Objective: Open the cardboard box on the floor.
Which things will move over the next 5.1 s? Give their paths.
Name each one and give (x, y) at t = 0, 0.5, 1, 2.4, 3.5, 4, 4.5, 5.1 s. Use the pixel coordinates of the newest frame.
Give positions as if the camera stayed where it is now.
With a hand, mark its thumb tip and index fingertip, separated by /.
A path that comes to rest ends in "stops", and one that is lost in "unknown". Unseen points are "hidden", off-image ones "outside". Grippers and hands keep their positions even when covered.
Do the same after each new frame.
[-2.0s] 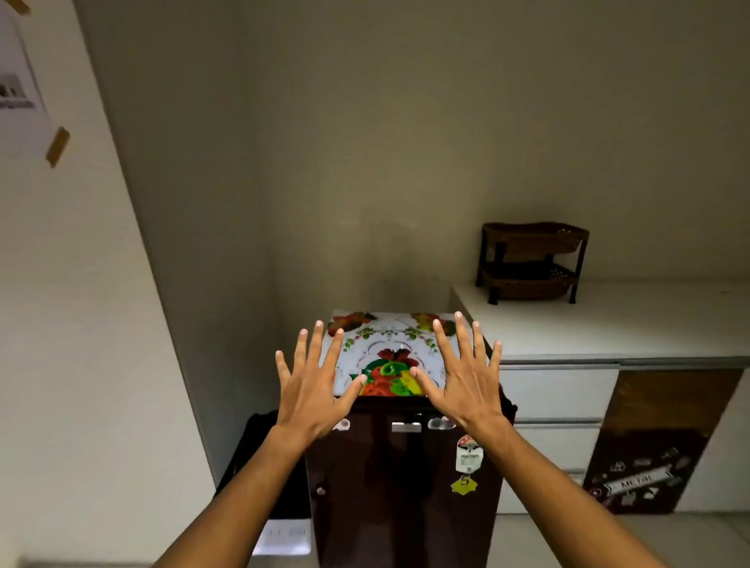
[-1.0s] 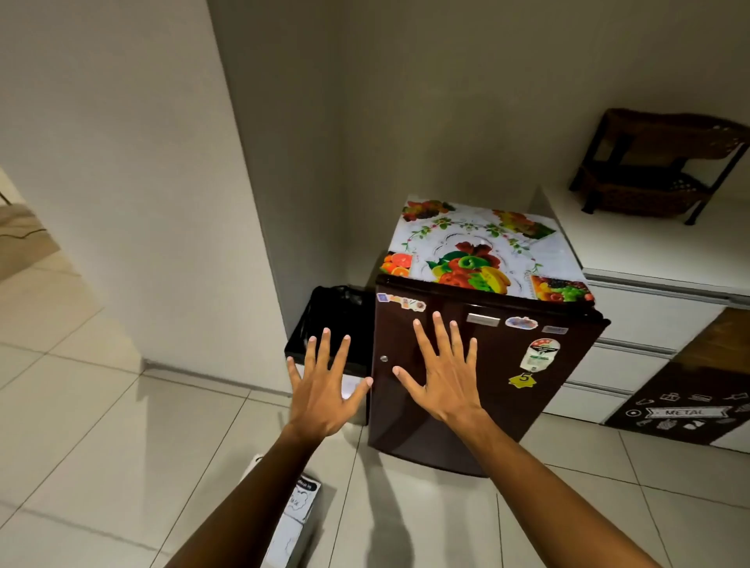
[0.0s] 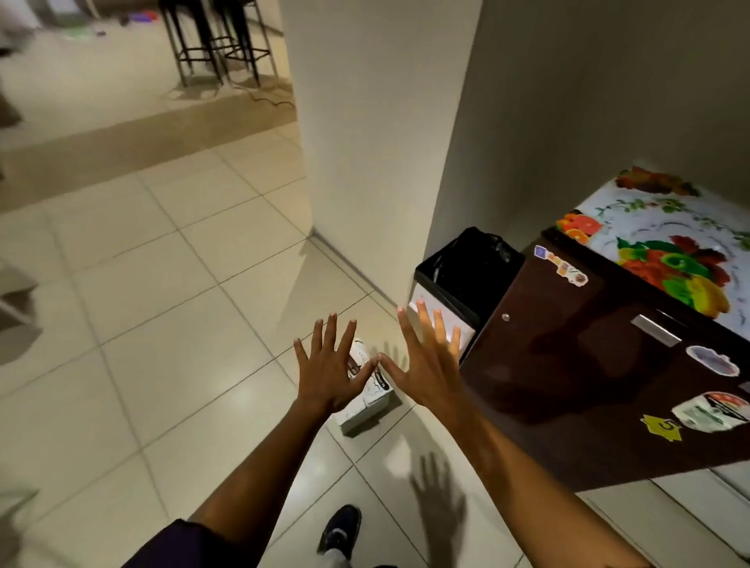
white cardboard box: (366, 392) (366, 392) (366, 392) (366, 392) (366, 392) (350, 377) (353, 385) (353, 384)
left hand: (375, 357)/(351, 319) (368, 429)/(334, 392) (367, 453)/(343, 423) (371, 471)/(353, 446) (365, 398)/(352, 381) (362, 392)/(353, 385) (330, 401)/(326, 391) (337, 406)/(332, 397)
right hand: (379, 355)/(403, 310) (386, 412)/(399, 358) (371, 441)/(383, 399) (370, 454)/(380, 424) (363, 397)/(368, 372) (364, 392)/(368, 374) (387, 374)/(387, 363) (383, 377)/(380, 367)

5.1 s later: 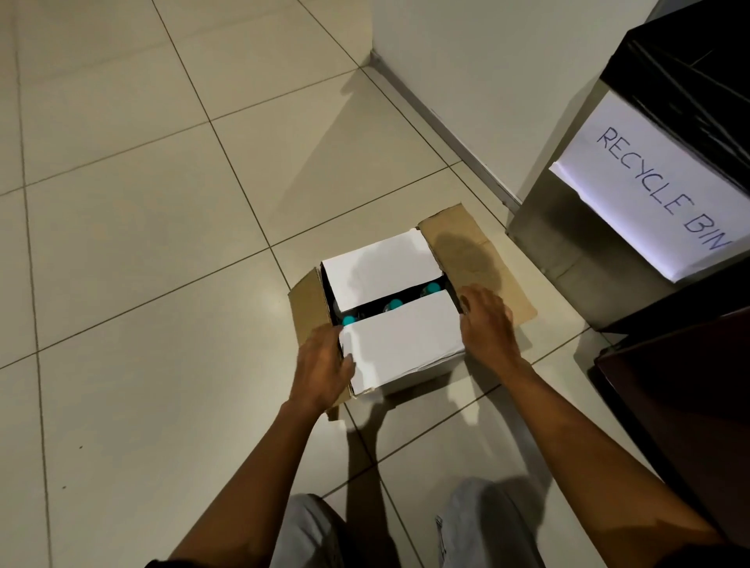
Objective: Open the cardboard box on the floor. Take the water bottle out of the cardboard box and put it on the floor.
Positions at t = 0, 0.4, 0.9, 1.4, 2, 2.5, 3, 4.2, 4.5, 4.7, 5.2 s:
white cardboard box: (395, 314) (393, 316) (396, 323) (398, 331) (397, 330) (395, 314) (400, 320) stops
water bottle with teal cap: hidden hidden (353, 331) (353, 331) (353, 331) (353, 331) (353, 331) (338, 287) (301, 285) (260, 307) (218, 376)
water bottle with teal cap: hidden hidden (380, 329) (380, 329) (380, 329) (380, 329) (380, 329) (370, 298) (345, 271) (314, 278) (271, 350)
left hand: (352, 357)/(344, 334) (364, 346)/(359, 325) (346, 341)/(348, 377) (371, 363)/(367, 379) (350, 324)/(351, 317) (337, 270)/(334, 243) (337, 275)/(331, 256) (337, 289)/(333, 269) (295, 272)/(286, 265) (255, 296)/(246, 289) (210, 373)/(202, 362)
right hand: (466, 314)/(463, 291) (432, 306)/(429, 291) (452, 315)/(464, 329) (444, 353)/(445, 355) (408, 286)/(405, 281) (400, 245)/(394, 215) (390, 262)/(391, 244) (358, 289)/(361, 267) (328, 267)/(332, 243) (288, 277)/(293, 252) (244, 356)/(242, 333)

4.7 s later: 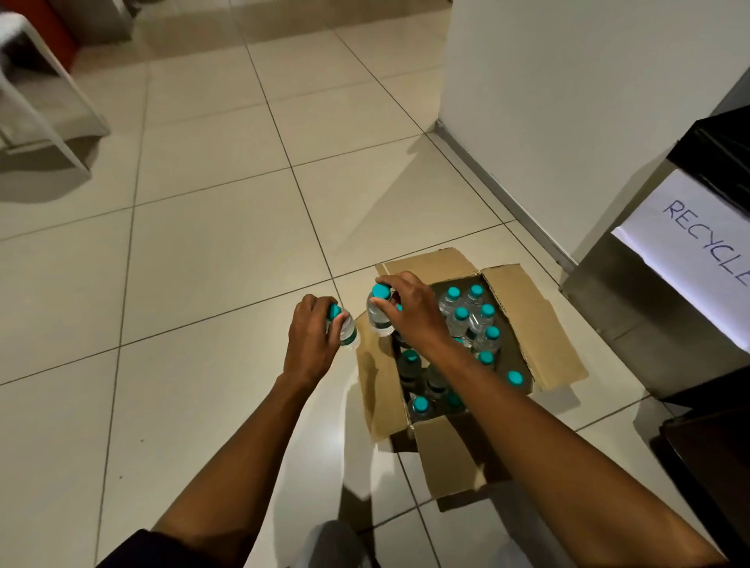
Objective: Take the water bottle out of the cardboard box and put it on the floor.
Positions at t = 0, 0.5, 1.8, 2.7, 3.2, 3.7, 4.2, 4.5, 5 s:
water bottle with teal cap: (342, 324) (287, 387) (279, 412) stops
water bottle with teal cap: (381, 308) (329, 372) (320, 401) stops
water bottle with teal cap: (410, 367) (410, 367) (410, 367) (417, 378) (409, 357) (357, 374) (307, 444) (304, 453) (303, 452)
water bottle with teal cap: (437, 377) (437, 377) hidden (436, 382) (432, 354) (386, 352) (338, 421) (340, 438) (342, 436)
left hand: (343, 314)/(334, 306) (283, 382)/(278, 371) (361, 357)/(355, 345) (424, 373)/(418, 359) (415, 355)/(404, 344) (364, 368)/(350, 365) (314, 436)/(299, 438) (307, 447)/(298, 439) (310, 445)/(296, 432)
right hand: (375, 300)/(380, 279) (316, 370)/(316, 349) (401, 356)/(398, 338) (438, 386)/(436, 360) (429, 352)/(432, 326) (380, 347)/(384, 321) (331, 421)/(331, 397) (333, 443)/(332, 414) (334, 437)/(337, 406)

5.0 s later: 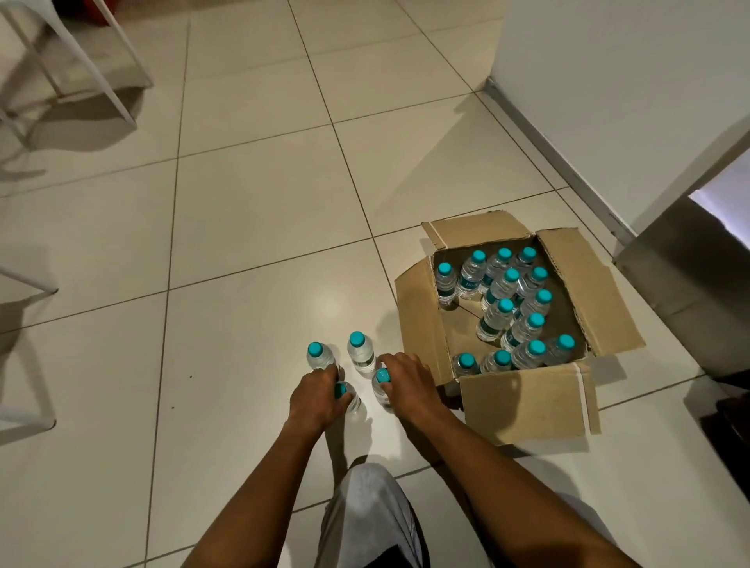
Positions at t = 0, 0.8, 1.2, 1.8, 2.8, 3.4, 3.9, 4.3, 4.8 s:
water bottle with teal cap: (465, 364) (467, 363) (465, 366) (469, 310) (333, 319) (340, 328) stops
water bottle with teal cap: (497, 362) (500, 362) (497, 362) (496, 327) (378, 320) (382, 328) stops
left hand: (355, 389)/(340, 376) (476, 365)/(469, 353) (475, 364)/(467, 351) (484, 306)/(472, 292) (332, 310)/(320, 305) (341, 317)/(328, 310) (420, 292)/(413, 277) (501, 313)/(498, 291) (512, 327)/(518, 301)
right hand: (377, 384)/(381, 355) (496, 358)/(504, 345) (491, 360)/(500, 348) (487, 318)/(503, 306) (375, 315)/(376, 298) (375, 325)/(379, 305) (471, 310)/(474, 297) (532, 325)/(540, 302) (528, 326)/(535, 309)

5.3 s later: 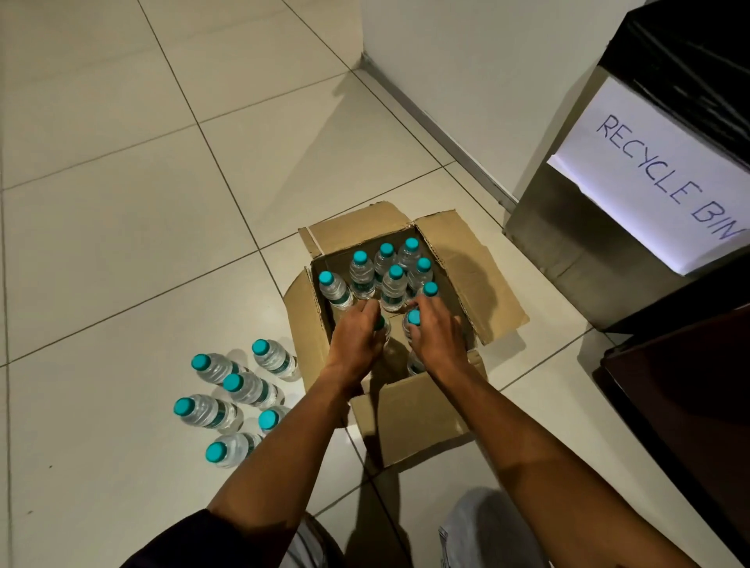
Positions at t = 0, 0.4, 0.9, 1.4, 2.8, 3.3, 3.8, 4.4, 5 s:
water bottle with teal cap: (380, 327) (333, 306) (155, 337) (60, 452) (135, 490) stops
water bottle with teal cap: (412, 326) (369, 304) (224, 330) (99, 419) (180, 465) stops
water bottle with teal cap: (421, 356) (421, 356) (421, 356) (421, 356) (421, 356) (421, 356) (421, 356) (425, 354) (332, 298)
water bottle with teal cap: (452, 341) (452, 341) (452, 341) (452, 341) (452, 341) (452, 341) (452, 341) (447, 347) (376, 289)
left hand: (384, 329)/(381, 317) (331, 300)/(313, 292) (143, 327)/(93, 324) (52, 440)/outside (140, 432)/(125, 423) (322, 368)/(313, 353) (420, 356)/(417, 332) (425, 354)/(424, 332) (332, 288)/(315, 277)
right hand: (408, 327)/(411, 303) (359, 302)/(361, 277) (202, 324)/(204, 296) (64, 422)/(68, 386) (182, 422)/(183, 407) (390, 342)/(387, 323) (463, 346)/(457, 335) (453, 349)/(450, 330) (373, 278)/(380, 258)

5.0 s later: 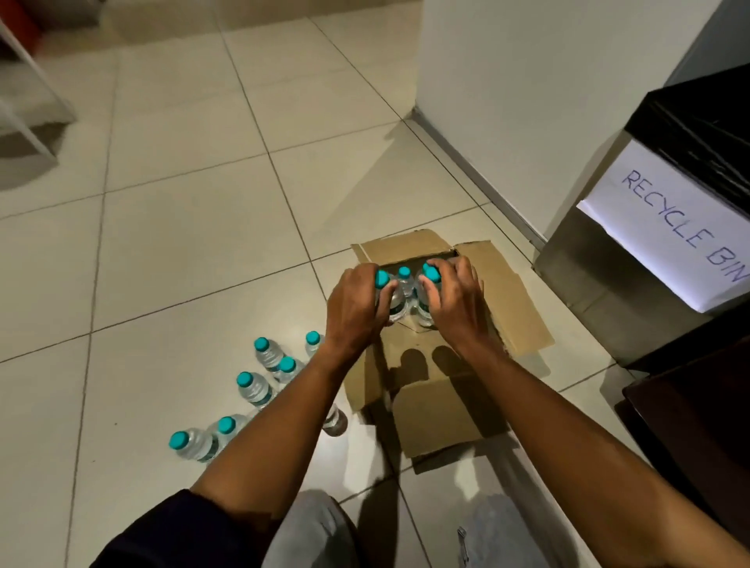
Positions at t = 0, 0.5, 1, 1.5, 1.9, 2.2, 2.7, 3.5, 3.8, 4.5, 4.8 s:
water bottle with teal cap: (390, 293) (218, 310) (178, 382) (200, 395) stops
water bottle with teal cap: (427, 290) (255, 297) (208, 357) (227, 376) (233, 368) (233, 368) (233, 368) (233, 368) (233, 368) (233, 368) hidden
water bottle with teal cap: (379, 299) (379, 299) (379, 299) (379, 299) (379, 299) (379, 299) (379, 299) (384, 311) (385, 322) (332, 273) (288, 289)
water bottle with teal cap: (430, 303) (430, 303) (430, 303) (430, 303) (430, 303) (430, 303) (430, 303) (429, 314) (427, 327) (375, 281) (327, 286)
left hand: (394, 283)/(379, 274) (210, 299)/(196, 300) (174, 370)/(158, 371) (196, 383)/(182, 382) (197, 365)/(179, 365) (242, 321)/(232, 316) (366, 305)/(361, 292) (388, 318)/(385, 294) (389, 313)/(383, 299) (325, 264)/(314, 257) (282, 280)/(271, 273)
right hand: (427, 279)/(433, 264) (246, 287)/(251, 271) (199, 351)/(195, 336) (234, 372)/(222, 358) (222, 344)/(225, 329) (307, 311)/(309, 297) (427, 308)/(430, 288) (438, 325)/(431, 304) (430, 328)/(427, 308) (371, 270)/(375, 251) (323, 281)/(322, 261)

